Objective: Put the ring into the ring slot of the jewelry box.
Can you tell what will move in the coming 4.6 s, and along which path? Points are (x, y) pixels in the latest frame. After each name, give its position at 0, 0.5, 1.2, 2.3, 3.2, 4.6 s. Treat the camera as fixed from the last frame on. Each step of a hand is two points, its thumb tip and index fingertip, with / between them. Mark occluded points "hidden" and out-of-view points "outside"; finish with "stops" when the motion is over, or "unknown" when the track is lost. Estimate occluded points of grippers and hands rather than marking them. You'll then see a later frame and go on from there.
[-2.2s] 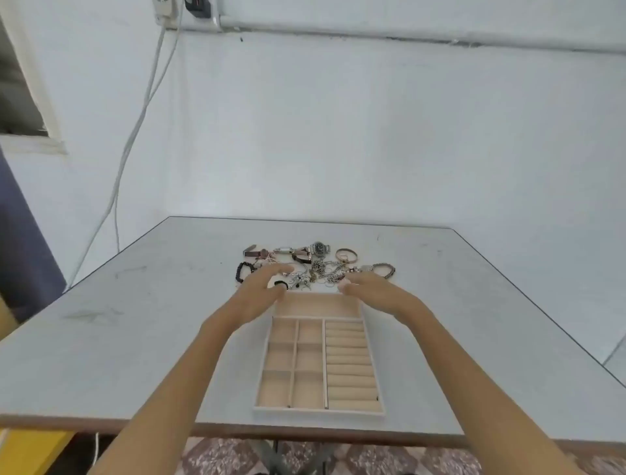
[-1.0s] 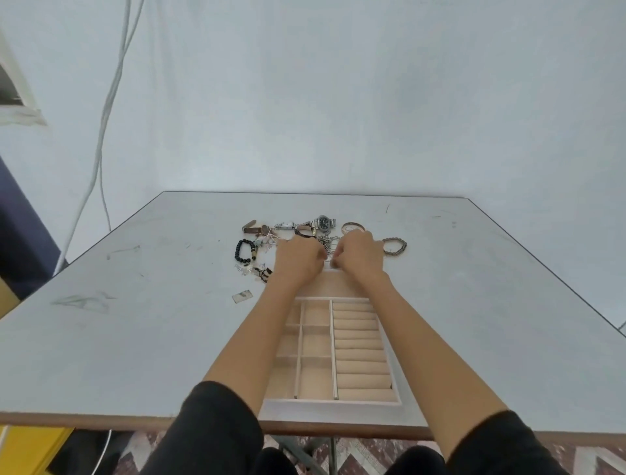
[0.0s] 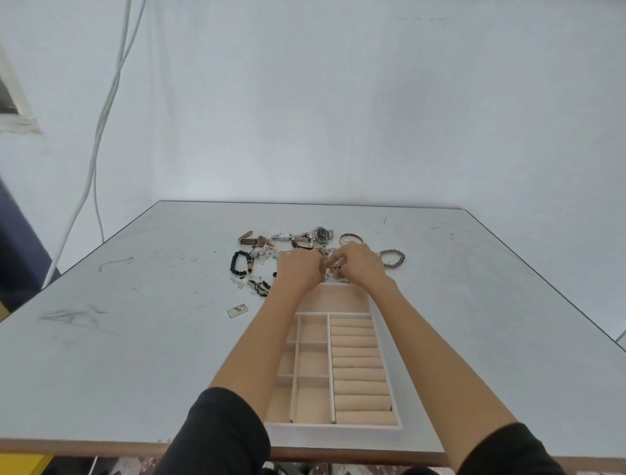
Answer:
thin gold ring: hidden hidden (323, 274) (318, 295) (321, 300) (341, 321)
left hand: (323, 272)/(322, 268) (323, 273)/(321, 270) (322, 274)/(319, 268) (318, 293)/(313, 290) (320, 299)/(316, 295) (339, 310)/(344, 307)
right hand: (337, 277)/(324, 266) (335, 272)/(331, 264) (335, 272)/(332, 265) (356, 319)/(358, 318) (360, 319)/(359, 314) (378, 315)/(378, 289)

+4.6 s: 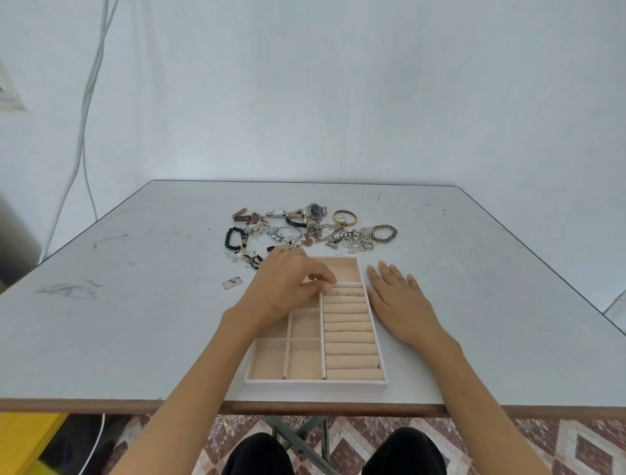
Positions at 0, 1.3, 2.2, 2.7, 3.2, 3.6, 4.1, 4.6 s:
small thin ring: hidden hidden hidden hidden hidden (355, 238) (343, 233) (349, 277)
thin wire ring: hidden hidden hidden hidden hidden hidden (281, 227) (294, 263)
left hand: (331, 279)/(336, 277) (316, 255)/(321, 255) (316, 228)/(325, 233) (309, 226)/(323, 226) (310, 231)/(318, 230) (304, 219)/(312, 216) (277, 226)/(283, 223) (292, 258)/(297, 255)
right hand: (369, 285)/(369, 262) (374, 269)/(367, 264) (369, 240)/(355, 238) (368, 242)/(355, 243) (361, 247)/(356, 242) (358, 243)/(355, 241) (344, 236)/(344, 233) (350, 275)/(353, 272)

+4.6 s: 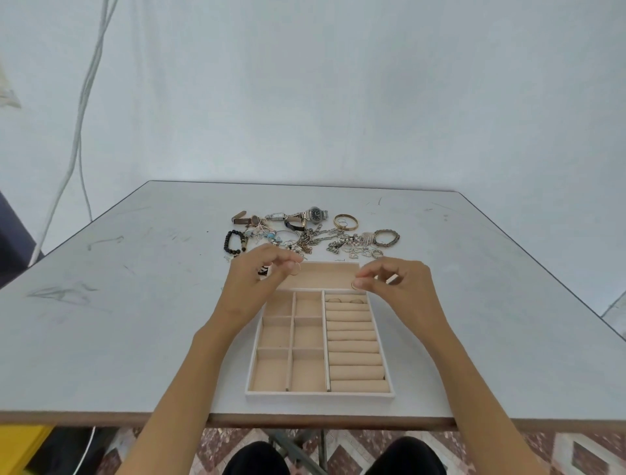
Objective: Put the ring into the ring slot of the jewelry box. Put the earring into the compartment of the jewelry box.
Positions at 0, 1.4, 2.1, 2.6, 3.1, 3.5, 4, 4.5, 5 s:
small thin ring: (353, 284) (356, 306) stops
thin wire ring: (296, 268) (294, 273) (305, 278) (337, 302) (338, 307) stops
left hand: (294, 264)/(300, 261) (292, 268)/(299, 265) (303, 274)/(305, 267) (341, 296)/(341, 291) (339, 303)/(343, 298) (346, 304)/(348, 301) (349, 293)/(344, 294) (348, 300)/(344, 299) (285, 242)/(290, 249)
right hand: (355, 282)/(357, 279) (354, 304)/(356, 297) (380, 312)/(385, 283) stops

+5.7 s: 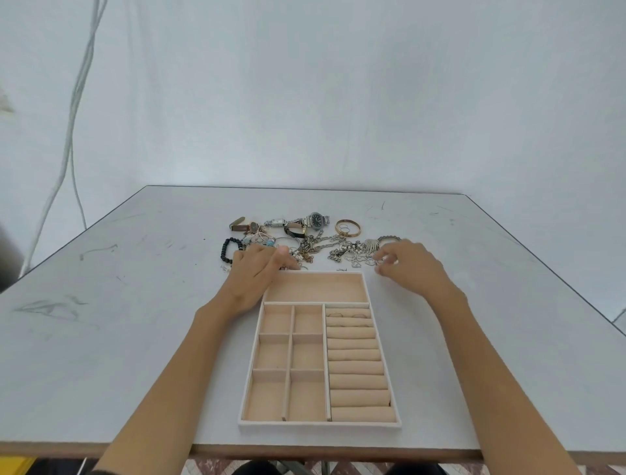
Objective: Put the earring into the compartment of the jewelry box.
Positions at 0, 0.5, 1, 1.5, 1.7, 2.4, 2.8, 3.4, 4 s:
ribbed silver earring: hidden hidden hidden hidden hidden (338, 265) (336, 259) (333, 251) (275, 271)
left hand: (282, 244)/(302, 268) (286, 247)/(303, 268) (295, 252)/(304, 253) (308, 260)/(313, 255) (332, 262)/(338, 256) (330, 254)/(335, 257) (326, 253)/(337, 253) (325, 246)/(328, 246) (268, 268)/(273, 268)
right hand: (379, 267)/(371, 259) (376, 264)/(367, 256) (358, 251)/(348, 251) (358, 254)/(351, 251) (359, 255)/(346, 254) (358, 256)/(352, 248) (364, 248)/(354, 244) (369, 243)/(359, 239) (362, 246)/(358, 240)

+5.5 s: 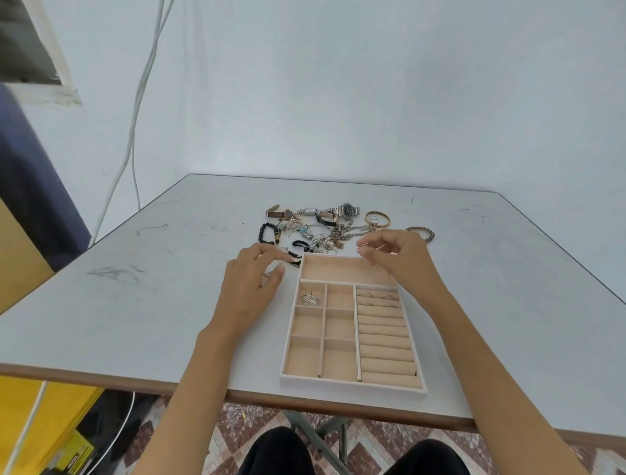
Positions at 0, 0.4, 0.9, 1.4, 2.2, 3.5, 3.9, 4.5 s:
silver hoop earring: (359, 251) (339, 283) (335, 297) (333, 303) stops
small silver earring: hidden hidden hidden hidden hidden (406, 258) (396, 247) (368, 242)
chunky shiny silver earring: hidden hidden hidden hidden hidden hidden (336, 200) (298, 254)
left hand: (281, 264)/(289, 259) (288, 286)/(280, 261) (285, 285)/(280, 261) (284, 286)/(279, 261) (286, 266)/(290, 258) (393, 239)/(394, 235) (338, 200)/(332, 201) (294, 251)/(294, 248)
right hand: (361, 250)/(359, 245) (340, 282)/(335, 276) (336, 286)/(328, 284) (343, 295)/(329, 298) (408, 256)/(396, 250) (407, 262)/(405, 256) (401, 251)/(392, 246) (370, 249)/(372, 243)

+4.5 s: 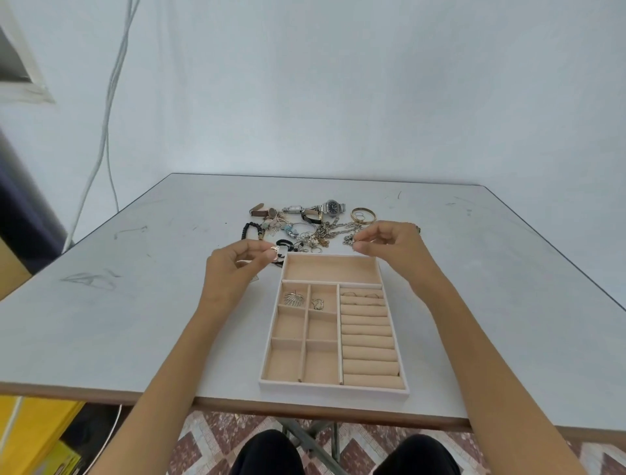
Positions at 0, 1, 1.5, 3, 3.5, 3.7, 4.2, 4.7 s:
small silver earring: (350, 240) (324, 305) stops
chunky shiny silver earring: (279, 254) (279, 258) (278, 259) (298, 301) stops
left hand: (275, 252)/(274, 248) (273, 255)/(277, 249) (274, 255)/(278, 249) (301, 297)/(297, 289) (299, 316)/(299, 306) (299, 314)/(297, 306) (298, 313)/(295, 306) (301, 291)/(302, 290)
right hand: (353, 247)/(355, 241) (307, 279)/(306, 276) (296, 308)/(293, 308) (399, 295)/(396, 272) stops

